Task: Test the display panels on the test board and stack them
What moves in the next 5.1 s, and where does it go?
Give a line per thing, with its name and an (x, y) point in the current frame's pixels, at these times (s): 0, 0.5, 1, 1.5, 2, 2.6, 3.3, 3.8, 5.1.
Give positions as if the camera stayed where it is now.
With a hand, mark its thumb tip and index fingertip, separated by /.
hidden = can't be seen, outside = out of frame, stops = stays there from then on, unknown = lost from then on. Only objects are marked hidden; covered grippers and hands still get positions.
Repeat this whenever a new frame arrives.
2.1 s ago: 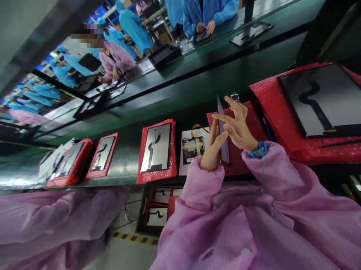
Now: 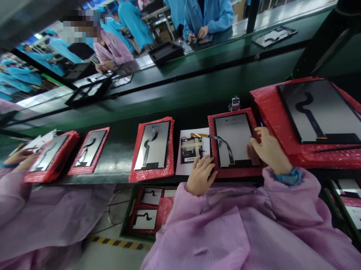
display panel with black ribbon cable: (235, 140) (233, 139) (233, 139) (233, 139) (233, 139) (234, 136) (173, 139) (152, 145) (153, 144)
red bubble wrap sheet: (235, 143) (235, 143) (235, 143) (235, 143) (235, 143) (233, 139) (175, 142) (152, 147) (154, 147)
orange flex cable of the test board: (196, 135) (206, 139) (209, 140) (209, 140) (182, 122) (194, 124) stops
left hand: (215, 169)/(216, 165) (204, 132)/(207, 132) (207, 141)/(206, 145) (208, 140)/(207, 145) (194, 130)/(183, 120) (233, 165)/(216, 141) (160, 148)/(156, 151) (141, 151)/(134, 156) unknown
right hand: (251, 138)/(252, 131) (211, 142)/(211, 144) (214, 142)/(213, 143) (210, 141)/(214, 143) (232, 113)/(232, 115) (249, 99)/(248, 102) (230, 114)/(230, 113) (226, 124)/(225, 123) unknown

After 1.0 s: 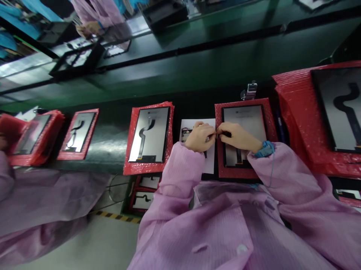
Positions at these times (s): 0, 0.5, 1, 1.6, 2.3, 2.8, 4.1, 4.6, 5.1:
display panel with black ribbon cable: (244, 135) (244, 135) (244, 135) (245, 132) (172, 129) (147, 134) stops
red bubble wrap sheet: (245, 139) (245, 139) (245, 139) (244, 136) (175, 133) (149, 137) stops
display panel with black ribbon cable: (343, 110) (343, 110) (343, 110) (343, 110) (343, 110) (343, 110) (343, 110) (298, 121) (251, 133)
red bubble wrap sheet: (332, 114) (332, 114) (332, 114) (332, 114) (332, 114) (332, 114) hidden hidden (239, 134)
orange flex cable of the test board: (214, 134) (215, 133) (184, 111) (199, 114) stops
left hand: (212, 136)/(211, 140) (214, 134)/(212, 140) (199, 123)/(186, 109) (239, 164)/(224, 137) (157, 140)/(153, 142) (136, 142)/(128, 146) unknown
right hand: (221, 137)/(220, 138) (217, 136)/(221, 138) (246, 104)/(245, 106) (271, 87)/(269, 91) (243, 105)/(244, 104) (236, 117)/(235, 115) unknown

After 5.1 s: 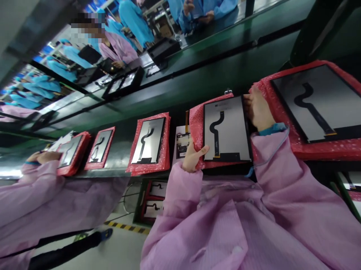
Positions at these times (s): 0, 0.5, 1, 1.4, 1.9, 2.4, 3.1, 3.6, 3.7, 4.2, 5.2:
orange flex cable of the test board: (187, 120) (187, 120) (187, 120) (187, 120) (187, 120) (187, 120) (184, 117) (191, 119) (193, 120) (197, 129) (199, 131)
left hand: (211, 145)/(204, 140) (205, 140)/(206, 140) (202, 143)/(206, 143) (202, 147)/(200, 143) (210, 157)/(208, 150) (191, 121)/(183, 112) (185, 110)/(185, 113) (194, 116)/(194, 122) (197, 120)/(197, 125) (201, 131)/(199, 135) (204, 132)/(202, 134)
right hand: (235, 95)/(233, 103) (236, 96)/(243, 102) (228, 107)/(235, 111) (230, 110)/(234, 112) (226, 120)/(224, 118) (209, 131)/(207, 118) (212, 135)/(206, 120) (208, 120)/(199, 124) (206, 122)/(201, 129) (205, 129)/(207, 134) (205, 132)/(206, 136)

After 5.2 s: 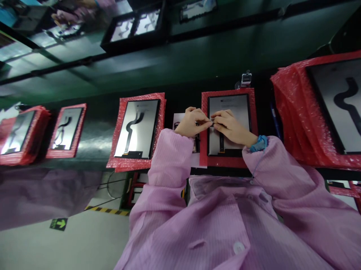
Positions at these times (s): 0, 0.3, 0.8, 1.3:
orange flex cable of the test board: (203, 121) (199, 121) (193, 116) (193, 116)
left hand: (210, 124)/(208, 126) (204, 119)/(202, 118) (195, 149)/(197, 140) (196, 151)/(201, 141)
right hand: (213, 125)/(213, 129) (214, 120)/(211, 120) (224, 113)/(222, 109) (242, 124)/(242, 117)

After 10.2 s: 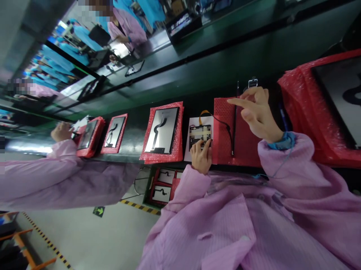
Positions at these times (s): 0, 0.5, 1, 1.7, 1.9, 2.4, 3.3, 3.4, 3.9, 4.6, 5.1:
display panel with black ribbon cable: (235, 121) (254, 121) (243, 128) (243, 127) (243, 127) (243, 127) (242, 126) (240, 124) (227, 129) (160, 132) (160, 132)
red bubble wrap sheet: (240, 132) (240, 132) (240, 132) (240, 132) (240, 132) (240, 132) (240, 127) (238, 125) (223, 130) (162, 134) (161, 134)
orange flex cable of the test board: (203, 113) (203, 113) (203, 113) (215, 125) (215, 124) (215, 123) (205, 125) stops
left hand: (209, 148)/(210, 140) (218, 155)/(221, 143) (213, 140)/(215, 134) (215, 126)/(214, 132) (215, 127)/(215, 132) (214, 124)/(213, 130) (236, 153)/(225, 130) (235, 153)/(222, 129) (208, 137)/(204, 136) (146, 138)/(145, 142) (141, 144)/(145, 148)
right hand: (243, 110)/(228, 102) (269, 123)/(270, 116) (247, 118)/(248, 113) (221, 127)/(220, 129) (220, 128)/(220, 131) (220, 125)/(222, 129) (264, 86)/(259, 85) (267, 82)/(262, 81) (266, 82)/(261, 81) (245, 94)/(250, 76) (246, 93)/(252, 77)

